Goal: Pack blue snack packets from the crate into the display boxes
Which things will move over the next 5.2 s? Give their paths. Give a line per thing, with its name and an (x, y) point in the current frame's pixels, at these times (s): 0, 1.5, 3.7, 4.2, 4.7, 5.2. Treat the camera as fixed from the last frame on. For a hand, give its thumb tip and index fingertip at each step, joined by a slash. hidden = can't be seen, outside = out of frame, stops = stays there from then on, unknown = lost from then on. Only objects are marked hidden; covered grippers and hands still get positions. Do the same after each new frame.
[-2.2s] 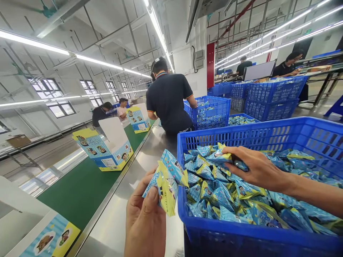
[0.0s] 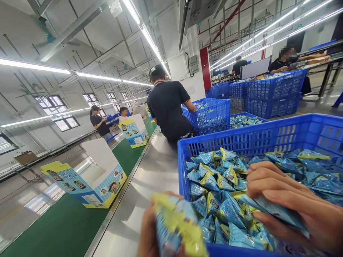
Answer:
bunch of blue snack packets: (177, 227) (213, 216) (172, 220) (173, 223) (180, 225) (182, 227)
bunch of blue snack packets: hidden hidden hidden (253, 158) (246, 164) (243, 171)
left hand: (192, 216)/(181, 202) (218, 236)/(207, 210) (176, 231)/(182, 208) (181, 234)/(184, 212) (184, 226)/(187, 212) (191, 237)/(188, 219)
right hand: (247, 200)/(250, 204) (247, 177)/(244, 164) (232, 188)/(208, 180) (245, 168)/(230, 161) (242, 177)/(228, 174) (238, 182)/(226, 183)

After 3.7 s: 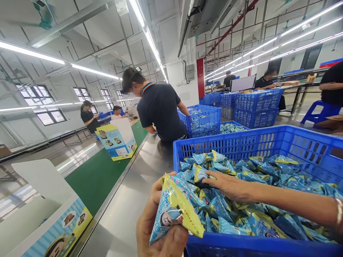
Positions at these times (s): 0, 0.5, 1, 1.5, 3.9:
bunch of blue snack packets: (176, 207) (177, 209) (183, 212) (185, 213) (188, 217)
bunch of blue snack packets: hidden (243, 158) (236, 163) (234, 170) hidden
left hand: (182, 214)/(183, 198) (186, 216)/(185, 202) (189, 210)/(188, 202) (195, 218)/(189, 208) (203, 229)/(189, 200)
right hand: (221, 188)/(200, 180) (235, 168)/(224, 159) (232, 176)/(221, 172) (229, 180)/(219, 180) (238, 216)/(212, 203)

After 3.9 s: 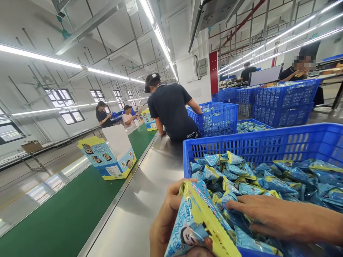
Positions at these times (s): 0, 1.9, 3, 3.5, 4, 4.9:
blue snack packet: hidden hidden (193, 206) (210, 229) (215, 212) (242, 232)
blue snack packet: hidden hidden (237, 210) (243, 211) (246, 210) (257, 220)
left hand: (215, 242)/(198, 205) (205, 180)/(199, 166) (178, 199)/(182, 219) (193, 203)/(193, 233) (200, 203)/(202, 225) (227, 208)/(236, 236)
right hand: (258, 226)/(226, 209) (240, 199)/(221, 189) (230, 189)/(241, 204) (228, 193)/(253, 201) (226, 192)/(251, 199) (231, 193)/(227, 202)

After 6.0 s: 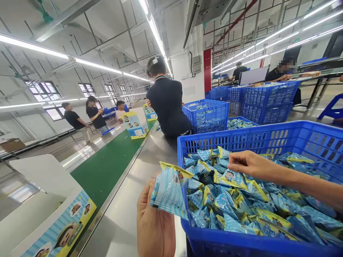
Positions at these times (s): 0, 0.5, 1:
right hand: (224, 166)/(238, 171) (223, 165)/(236, 170) (232, 204)/(223, 201)

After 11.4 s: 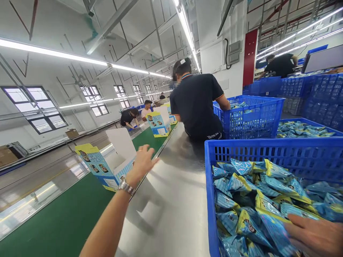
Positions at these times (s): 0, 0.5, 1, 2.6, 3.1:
blue snack packet: hidden (272, 249) outside (206, 237) outside
blue snack packet: hidden hidden hidden (283, 242) (268, 233)
left hand: (160, 157)/(157, 153) (256, 245)/(270, 233) (217, 246)/outside (172, 210)/(179, 226) (224, 235)/(218, 245)

